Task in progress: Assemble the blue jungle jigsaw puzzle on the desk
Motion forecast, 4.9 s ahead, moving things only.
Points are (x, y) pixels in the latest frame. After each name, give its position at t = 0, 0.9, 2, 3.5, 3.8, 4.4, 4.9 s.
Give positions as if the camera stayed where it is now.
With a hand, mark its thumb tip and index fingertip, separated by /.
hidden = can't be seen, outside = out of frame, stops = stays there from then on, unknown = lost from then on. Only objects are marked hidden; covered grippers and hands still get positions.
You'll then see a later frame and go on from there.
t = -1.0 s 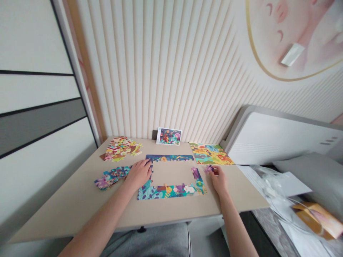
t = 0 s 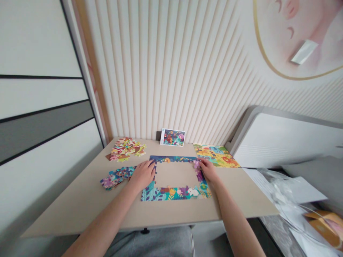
left hand: (154, 169)/(156, 163) (154, 169)/(156, 163) (154, 169)/(156, 163) (162, 168)/(168, 163) (188, 163)/(192, 158) (191, 166)/(194, 161) (191, 166)/(195, 161)
right hand: (200, 161)/(197, 159) (198, 167)/(195, 165) (195, 167)/(196, 158) stops

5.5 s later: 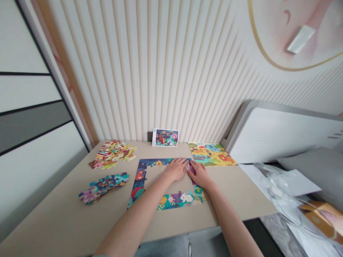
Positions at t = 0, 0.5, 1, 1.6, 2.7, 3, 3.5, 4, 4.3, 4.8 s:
left hand: (186, 168)/(189, 161) (187, 167)/(189, 161) (186, 167)/(189, 161) (187, 167)/(189, 161) (187, 168)/(190, 162) (187, 168)/(190, 163) (187, 166)/(189, 166) (149, 204)/(151, 185) (149, 205)/(152, 187) (146, 206)/(147, 189)
right hand: (189, 171)/(188, 162) (189, 169)/(187, 163) (191, 167)/(189, 162) (192, 167)/(191, 164) (192, 167)/(188, 165) (193, 167)/(189, 163) (197, 166)/(193, 163) (191, 171)/(190, 164) stops

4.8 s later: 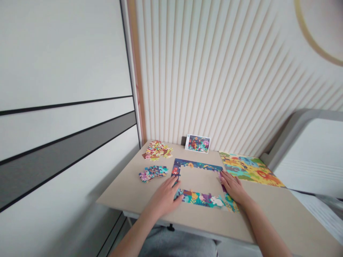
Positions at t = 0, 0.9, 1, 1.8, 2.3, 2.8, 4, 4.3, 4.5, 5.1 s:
teal leaf puzzle piece: hidden hidden hidden hidden (165, 170) (164, 171) (165, 170) (164, 170) (166, 172) (172, 179)
left hand: (182, 196)/(182, 183) (180, 194)/(182, 186) (180, 194)/(182, 186) (173, 180)/(177, 171) (165, 173)/(164, 164) (163, 172)/(166, 165) (160, 168)/(160, 161) (160, 168)/(162, 166) (163, 171)/(166, 170) (168, 176)/(172, 175)

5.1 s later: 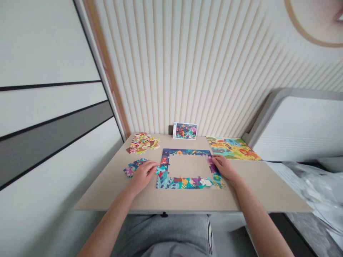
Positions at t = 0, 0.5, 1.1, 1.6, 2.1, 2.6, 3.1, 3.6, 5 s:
teal leaf puzzle piece: (160, 170) (181, 170) (200, 161) (199, 162) (199, 163) (191, 162) (181, 169) (145, 179) (144, 180)
left hand: (155, 167)/(160, 166) (176, 168)/(177, 167) (198, 161)/(198, 160) (199, 162)/(198, 162) (199, 172)/(201, 159) (195, 169)/(195, 158) (184, 174)/(187, 163) (151, 182)/(153, 173) (137, 169)/(136, 159)
right hand: (212, 159)/(209, 160) (212, 160)/(210, 161) (210, 161)/(206, 161) (207, 164)/(205, 167) (206, 165)/(205, 168) (209, 161)/(208, 164) (211, 160)/(210, 164) stops

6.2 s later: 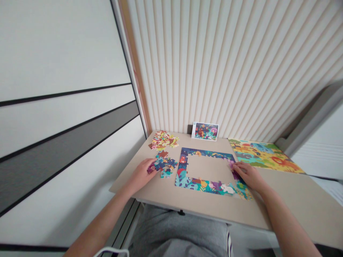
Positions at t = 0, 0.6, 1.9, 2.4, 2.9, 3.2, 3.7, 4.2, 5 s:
brown and teal puzzle piece: hidden hidden hidden hidden (147, 167) (147, 167) (148, 167) (154, 164) (162, 158)
left hand: (156, 169)/(158, 160) (163, 180)/(167, 171) (153, 173)/(153, 161) (152, 163)/(151, 155) (147, 161)/(147, 155) (148, 162)/(147, 156) (152, 168)/(155, 164) (172, 168)/(174, 164) (166, 160)/(168, 155)

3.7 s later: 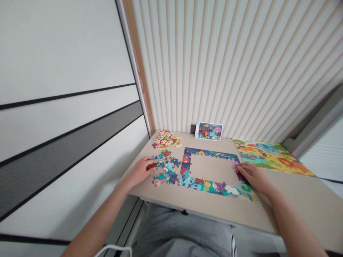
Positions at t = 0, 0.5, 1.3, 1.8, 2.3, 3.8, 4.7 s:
brown and teal puzzle piece: (152, 166) (157, 163) (165, 158) (161, 159) (161, 162) (153, 167) (153, 167)
dark blue puzzle piece: (176, 162) (176, 162) (176, 162) (176, 162) (172, 161) (191, 156) (196, 157)
left hand: (155, 167)/(158, 164) (175, 168)/(178, 163) (169, 160)/(172, 155) (166, 155)/(169, 153) (165, 158)/(169, 153) (189, 160)/(193, 159) (190, 162)/(195, 159)
right hand: (238, 169)/(236, 172) (238, 169)/(236, 172) (238, 169)/(236, 172) (207, 163)/(205, 164) (173, 164)/(176, 161) (197, 157)/(197, 155) (200, 160)/(197, 160)

